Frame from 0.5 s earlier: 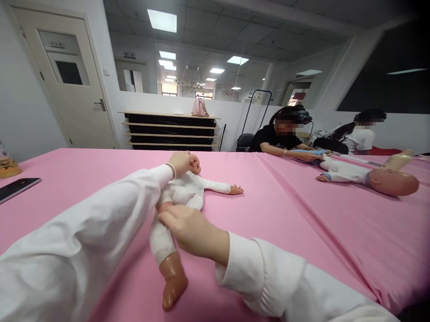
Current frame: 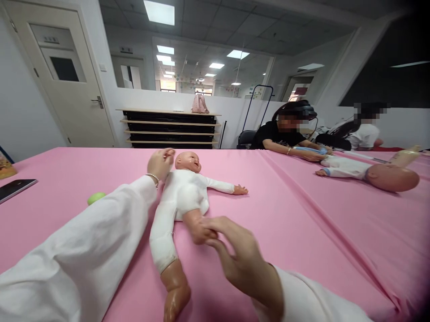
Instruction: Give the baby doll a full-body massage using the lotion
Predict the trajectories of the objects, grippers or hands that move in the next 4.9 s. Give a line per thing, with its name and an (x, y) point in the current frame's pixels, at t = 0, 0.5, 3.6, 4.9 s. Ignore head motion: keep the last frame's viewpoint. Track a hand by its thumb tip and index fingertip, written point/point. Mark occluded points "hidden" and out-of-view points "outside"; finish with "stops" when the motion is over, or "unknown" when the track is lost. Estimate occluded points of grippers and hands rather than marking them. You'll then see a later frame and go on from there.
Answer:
left hand: (171, 157)/(173, 153) (140, 157)/(140, 158) unknown
right hand: (214, 236)/(203, 233) (264, 263)/(262, 254) (234, 160)/(231, 156) (221, 158)/(219, 153)

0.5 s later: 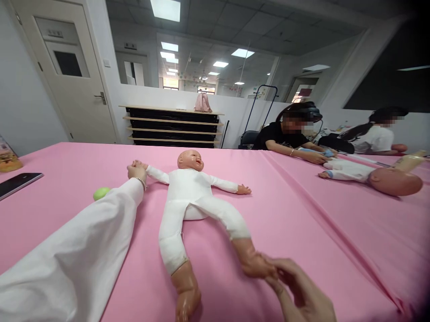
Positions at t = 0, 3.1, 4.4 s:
right hand: (270, 263)/(268, 254) (238, 160)/(235, 156) (226, 157)/(224, 153)

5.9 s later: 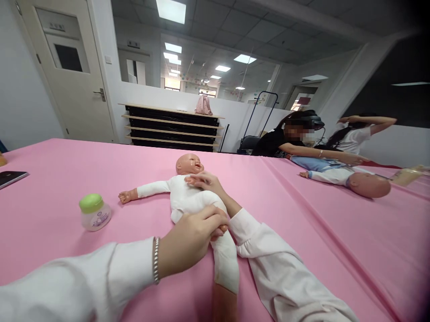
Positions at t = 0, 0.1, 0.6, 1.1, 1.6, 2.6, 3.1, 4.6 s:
left hand: (218, 226)/(232, 232) (223, 226)/(234, 233) (155, 286)/(173, 280) (191, 291)/(193, 290) (237, 178)/(238, 169) (236, 181)/(236, 181) (235, 182)/(237, 183) (141, 179)/(139, 180)
right hand: (196, 178)/(193, 173) (193, 183)/(189, 180) (244, 180)/(245, 173) (243, 177)/(241, 176) (244, 179)/(241, 181) (239, 180)/(236, 182) (246, 181)/(245, 181) (140, 171)/(137, 172)

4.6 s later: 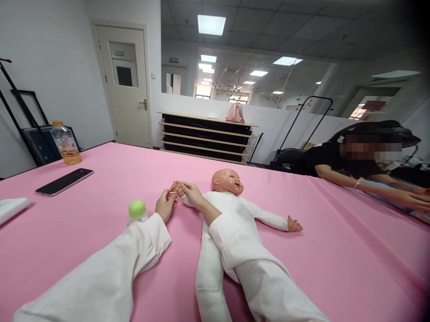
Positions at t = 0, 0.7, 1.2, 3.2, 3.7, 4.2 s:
baby doll with white cloth body: (228, 219) (228, 221) (228, 222) hidden hidden (243, 237)
right hand: (178, 185)/(174, 184) (174, 188)/(171, 190) (171, 192)/(170, 192) unknown

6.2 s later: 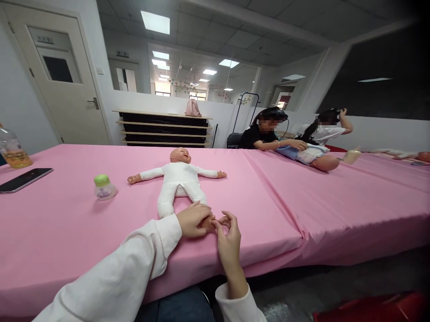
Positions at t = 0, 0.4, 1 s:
left hand: (209, 230)/(214, 221) (210, 210)/(206, 211) (214, 213)/(214, 208)
right hand: (217, 219)/(221, 212) (205, 214)/(204, 197) (216, 209)/(210, 198)

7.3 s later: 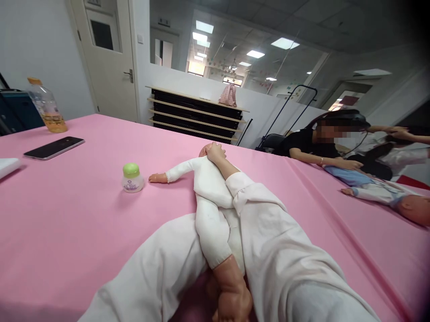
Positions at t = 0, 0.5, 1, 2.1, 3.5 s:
right hand: (207, 148)/(211, 145) (211, 147)/(219, 142) (215, 147)/(219, 142) (219, 156)/(227, 149) (241, 198)/(241, 187)

